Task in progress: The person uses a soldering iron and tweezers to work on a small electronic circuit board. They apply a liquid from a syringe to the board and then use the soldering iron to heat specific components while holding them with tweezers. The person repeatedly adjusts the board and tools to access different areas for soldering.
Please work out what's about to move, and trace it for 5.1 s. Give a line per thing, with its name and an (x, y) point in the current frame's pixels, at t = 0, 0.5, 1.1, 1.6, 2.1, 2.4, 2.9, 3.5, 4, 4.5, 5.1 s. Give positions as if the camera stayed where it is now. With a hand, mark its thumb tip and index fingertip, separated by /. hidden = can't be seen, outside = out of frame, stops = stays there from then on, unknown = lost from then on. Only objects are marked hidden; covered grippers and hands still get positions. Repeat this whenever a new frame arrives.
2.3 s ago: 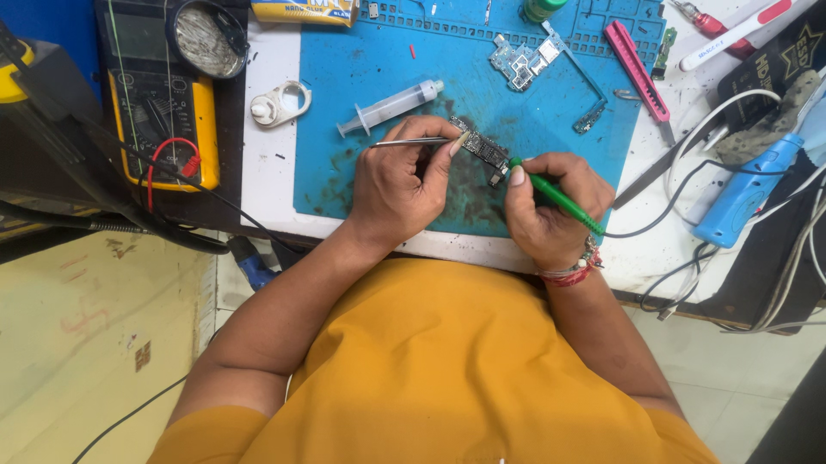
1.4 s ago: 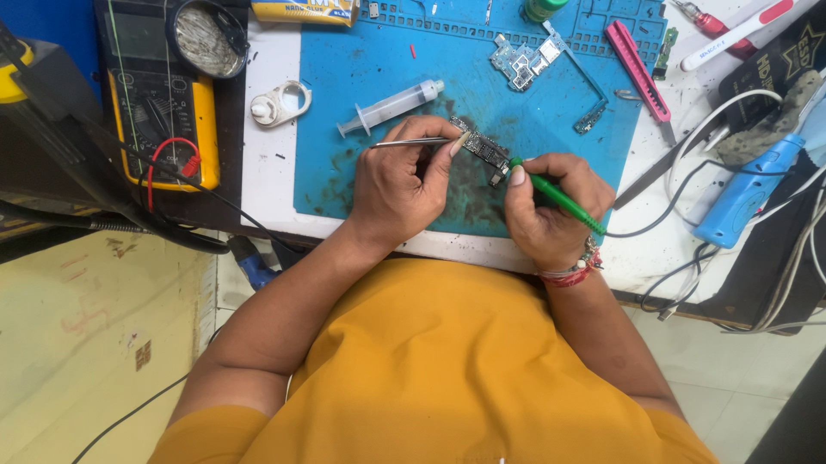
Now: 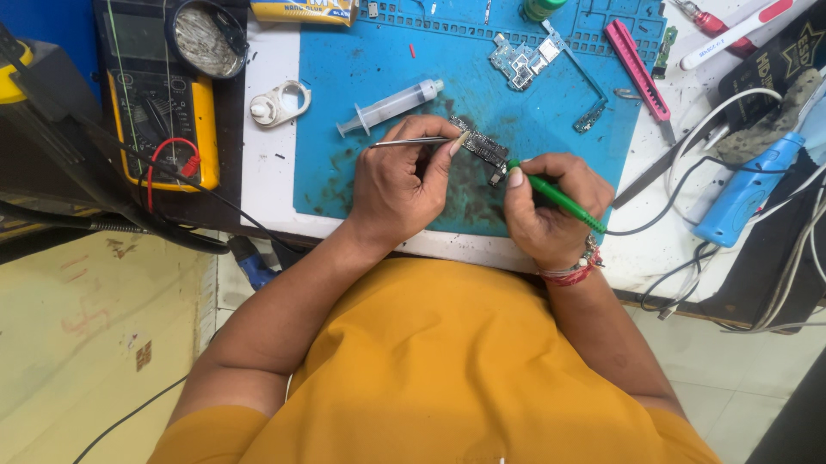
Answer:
green soldering iron: (551, 193) (553, 193) (551, 194) (551, 196) (550, 195) (550, 196) (549, 195) (559, 188) (523, 162) (526, 171) (565, 168)
right hand: (519, 163)/(530, 166) (523, 165)/(533, 165) (519, 167)/(531, 170) (520, 171)/(529, 173) (520, 166)/(530, 169) (519, 169)/(529, 172) (518, 170)/(529, 173) (529, 157)/(540, 157) (492, 172)/(503, 127) (501, 195)/(509, 142) (537, 155)/(545, 141)

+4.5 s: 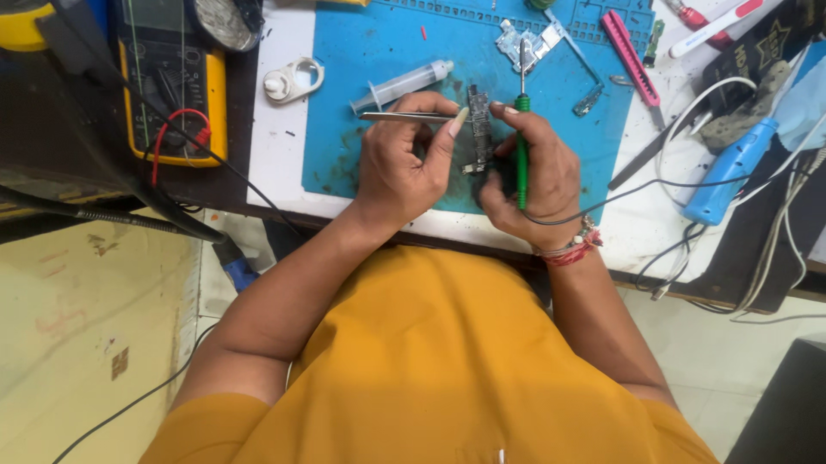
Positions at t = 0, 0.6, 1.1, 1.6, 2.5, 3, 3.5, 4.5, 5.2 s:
green soldering iron: (523, 144) (558, 144) (562, 152) (561, 152) (561, 150) (563, 150) (557, 149) stops
metal tweezers: (408, 117) (413, 114) (425, 118) (425, 118) (424, 119) (424, 119) (406, 115) (415, 117) (424, 122)
small narrow dark circuit board: (479, 128) (490, 113) stops
right hand: (497, 170)/(508, 113) (532, 132)/(539, 118) (535, 136)/(539, 135) (533, 135)/(539, 135) (532, 130)/(538, 129) (535, 130)/(540, 130) (532, 127)/(538, 109) (538, 133)/(543, 120) (531, 131)/(536, 139)

